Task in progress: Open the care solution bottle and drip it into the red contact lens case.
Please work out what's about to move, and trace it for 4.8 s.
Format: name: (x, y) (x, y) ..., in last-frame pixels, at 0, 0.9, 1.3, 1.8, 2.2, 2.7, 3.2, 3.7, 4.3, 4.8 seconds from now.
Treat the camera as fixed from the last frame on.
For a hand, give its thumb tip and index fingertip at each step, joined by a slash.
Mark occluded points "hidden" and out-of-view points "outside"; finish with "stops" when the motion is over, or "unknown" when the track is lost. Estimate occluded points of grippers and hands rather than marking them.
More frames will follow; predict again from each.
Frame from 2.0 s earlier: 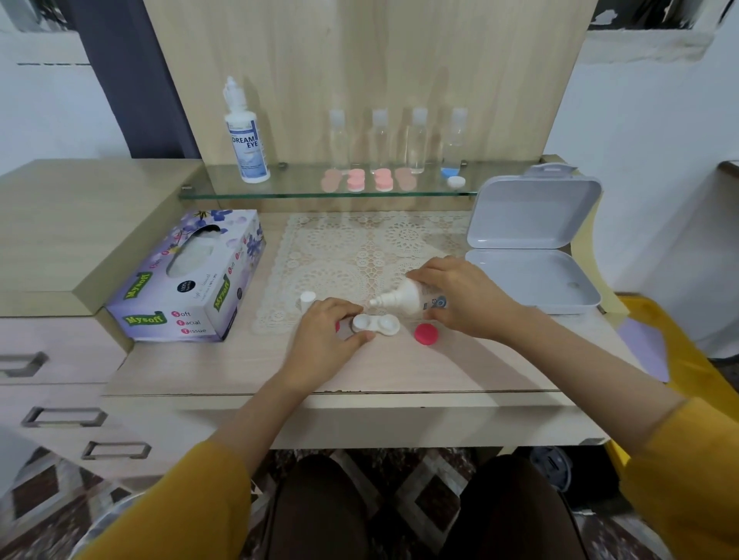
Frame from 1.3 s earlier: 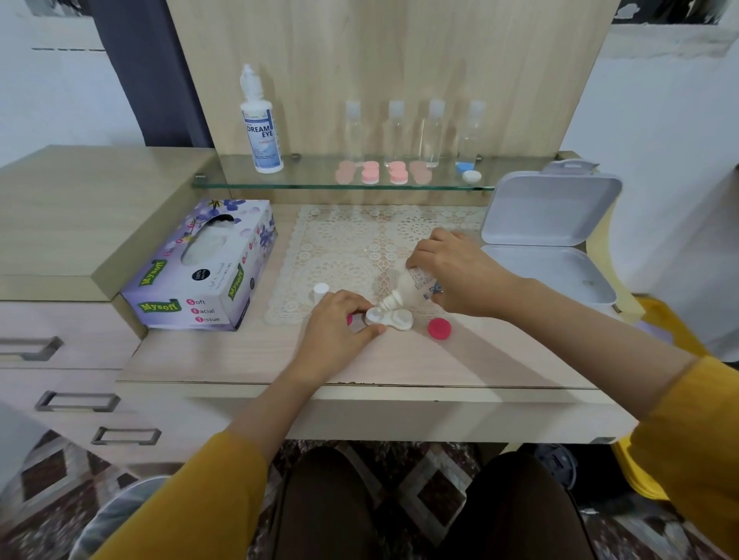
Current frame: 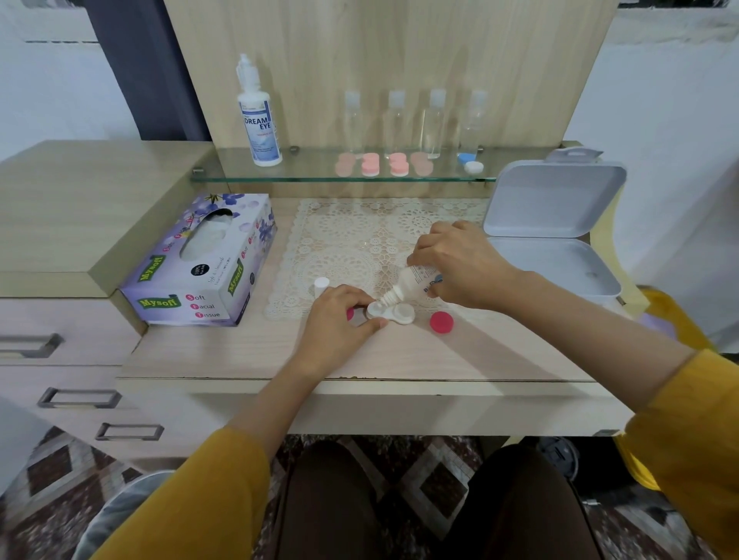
small white solution bottle: (412, 282) (444, 285) (443, 285) (443, 285) (452, 281) (459, 272) stops
white bottle cap: (321, 285) (321, 285) (321, 285) (321, 285) (321, 285) (321, 285) (323, 283) (472, 213) (470, 226) (471, 227)
left hand: (385, 319)/(380, 307) (385, 319)/(379, 308) (385, 318)/(379, 307) (385, 319)/(379, 308) (385, 318)/(380, 305) (375, 303)/(372, 291) (329, 282)/(328, 267) (481, 223)/(481, 202) (484, 236)/(485, 216) (483, 241)/(475, 225)
right hand: (423, 280)/(402, 260) (453, 287)/(427, 257) (451, 286)/(427, 258) (449, 289)/(428, 259) (451, 297)/(448, 265) (446, 283)/(462, 243) stops

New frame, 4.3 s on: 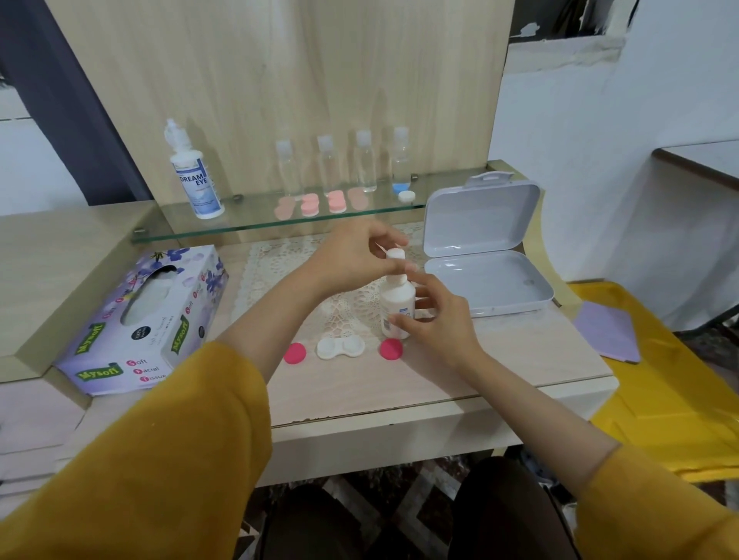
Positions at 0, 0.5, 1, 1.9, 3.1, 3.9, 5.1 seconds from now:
small white solution bottle: (397, 306) (396, 305) (396, 305) (402, 259) stops
white bottle cap: (395, 257) (397, 258) (396, 261) (405, 222) stops
red lens case lid: (294, 353) (294, 353) (294, 353) (294, 353) (326, 339) (326, 349) (327, 352)
left hand: (411, 264)/(411, 245) (413, 268)/(403, 255) (406, 266)/(412, 246) (282, 340)/(281, 327) (335, 345)/(332, 326) (343, 353)/(332, 336) (343, 364)/(333, 331)
right hand: (391, 315)/(399, 274) (390, 316)/(399, 273) (391, 316)/(400, 276) (390, 259)/(412, 236) (339, 352)/(346, 336) (345, 349)/(347, 334) (346, 348)/(347, 336)

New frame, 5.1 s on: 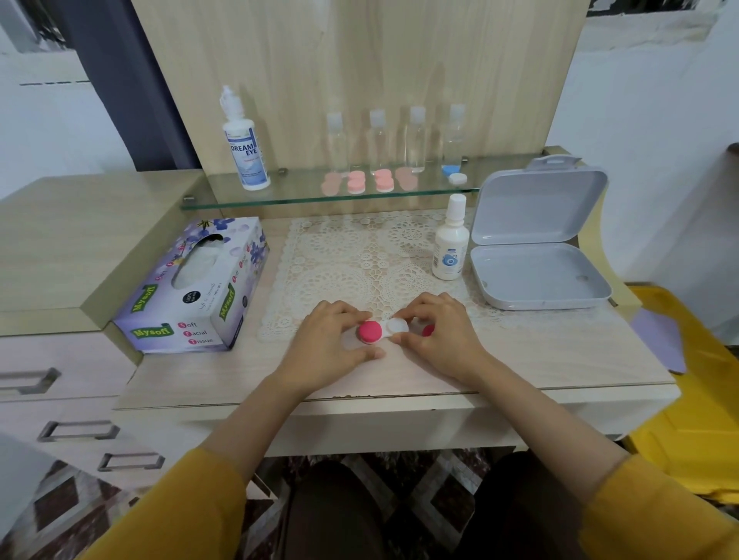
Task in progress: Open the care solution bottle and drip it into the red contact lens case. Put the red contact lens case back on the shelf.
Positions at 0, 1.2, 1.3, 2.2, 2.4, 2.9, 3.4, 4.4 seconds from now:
red lens case lid: (427, 330) (422, 323) (410, 320) (399, 331) stops
right hand: (388, 329)/(388, 317) (413, 329)/(413, 314) (408, 328)/(399, 309) (398, 337)/(384, 324) (382, 343)/(398, 322) (392, 345)/(388, 317) (379, 338)/(410, 329) (399, 338)/(386, 330)

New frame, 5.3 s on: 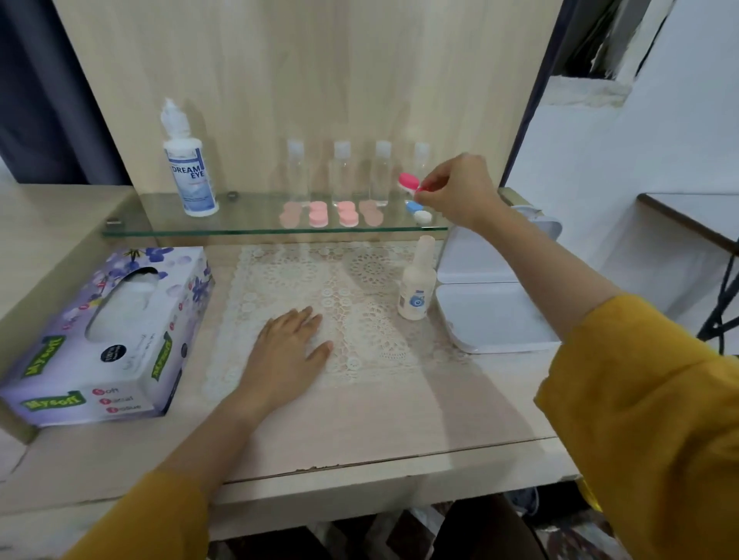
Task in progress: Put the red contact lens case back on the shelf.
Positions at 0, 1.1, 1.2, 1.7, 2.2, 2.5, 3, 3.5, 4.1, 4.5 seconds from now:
white contact lens case base: (412, 189) (390, 215) stops
red lens case lid: (408, 180) (387, 207) stops
red lens case lid: (419, 187) (393, 216) stops
blue lens case lid: (413, 207) hidden hidden hidden (412, 206) (412, 206) (407, 189) (360, 309) (345, 377) (347, 385)
white lens case lid: (423, 216) hidden hidden hidden hidden hidden (414, 201) (381, 316) (370, 371) (372, 377)
clear contact lens case base: hidden hidden hidden hidden hidden hidden hidden (370, 317) (358, 379) (359, 386)
left hand: (329, 339)/(319, 307) (331, 339)/(320, 306) (331, 341)/(321, 306) (330, 342)/(321, 306) (330, 341)/(320, 307) (330, 342)/(320, 307) (329, 338)/(320, 311) (320, 350)/(319, 330) (346, 381)/(346, 351) (348, 387)/(354, 361)
right hand: (420, 192)/(421, 192) (392, 220)/(395, 214) (391, 220)/(395, 215) (388, 222)/(394, 211) (411, 212)/(413, 199) (416, 219)/(410, 209) (416, 208)/(409, 192) (383, 330)/(372, 313) (366, 387)/(359, 356) (364, 390)/(357, 371)

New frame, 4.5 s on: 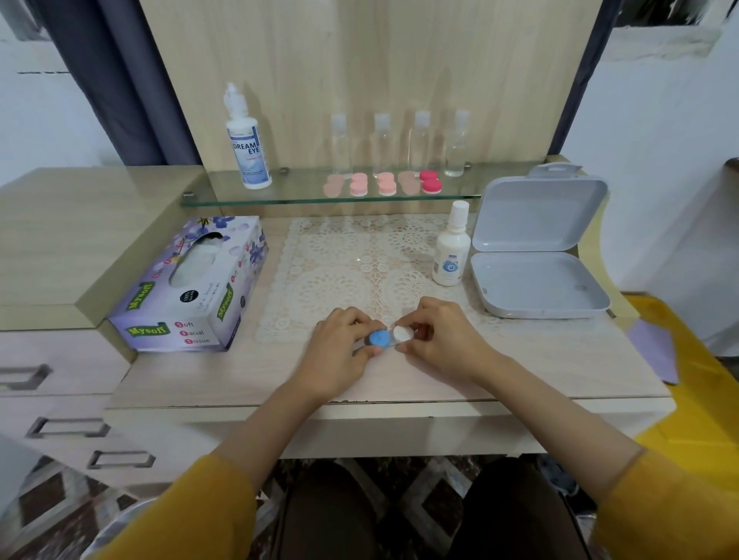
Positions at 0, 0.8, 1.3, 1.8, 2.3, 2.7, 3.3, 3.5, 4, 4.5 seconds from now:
blue lens case lid: (379, 337) (379, 335) (379, 334) (379, 335) (377, 329) (345, 337) (349, 343) stops
left hand: (380, 340)/(386, 318) (384, 340)/(379, 324) (379, 335)/(390, 312) (383, 342)/(391, 322) (394, 335)/(377, 326) (355, 342)/(348, 324) (385, 341)/(376, 319) (395, 345)/(377, 328) (388, 344)/(379, 333) (387, 346)/(377, 331)
right hand: (394, 343)/(389, 327) (392, 342)/(392, 326) (391, 341)/(392, 325) (392, 342)/(391, 326) (390, 343)/(391, 328) (392, 344)/(393, 328) (387, 344)/(393, 325) (379, 348)/(399, 330) (396, 348)/(386, 331) (386, 348)/(394, 326)

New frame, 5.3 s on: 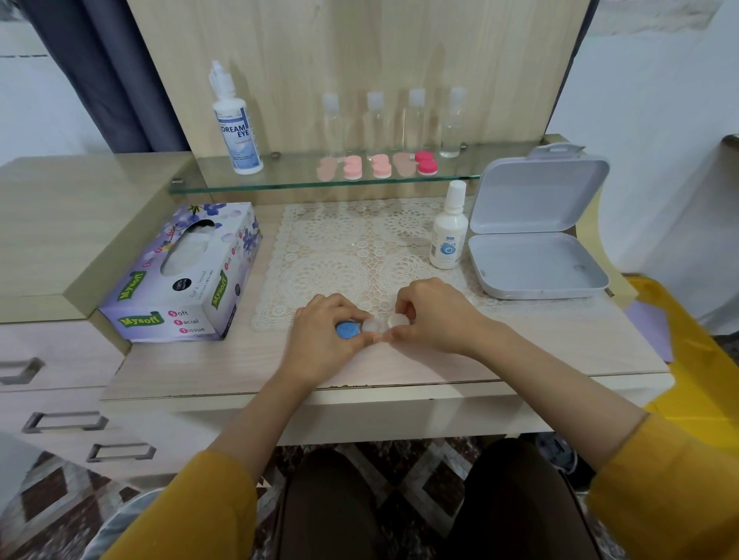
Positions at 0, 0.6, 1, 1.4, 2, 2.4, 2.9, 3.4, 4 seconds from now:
white lens case lid: (398, 321) (402, 310) (422, 320) stops
clear contact lens case base: (385, 326) (386, 325) (385, 324) (386, 323) (468, 272) (550, 253) (539, 255) (540, 255) (408, 303)
left hand: (388, 329)/(376, 316) (384, 331)/(374, 315) (384, 330)/(374, 313) (383, 329)/(374, 312) (386, 306)/(377, 290) (454, 325)/(444, 306) (453, 324)/(440, 308) (452, 325)/(439, 308) (385, 293)/(384, 280)
right hand: (383, 330)/(397, 315) (408, 315)/(387, 301) (409, 329)/(408, 306) (390, 330)/(395, 312) (471, 279)/(478, 263) (548, 255)/(548, 239) (554, 277)/(543, 254) (555, 274)/(543, 251) (430, 291)/(438, 273)

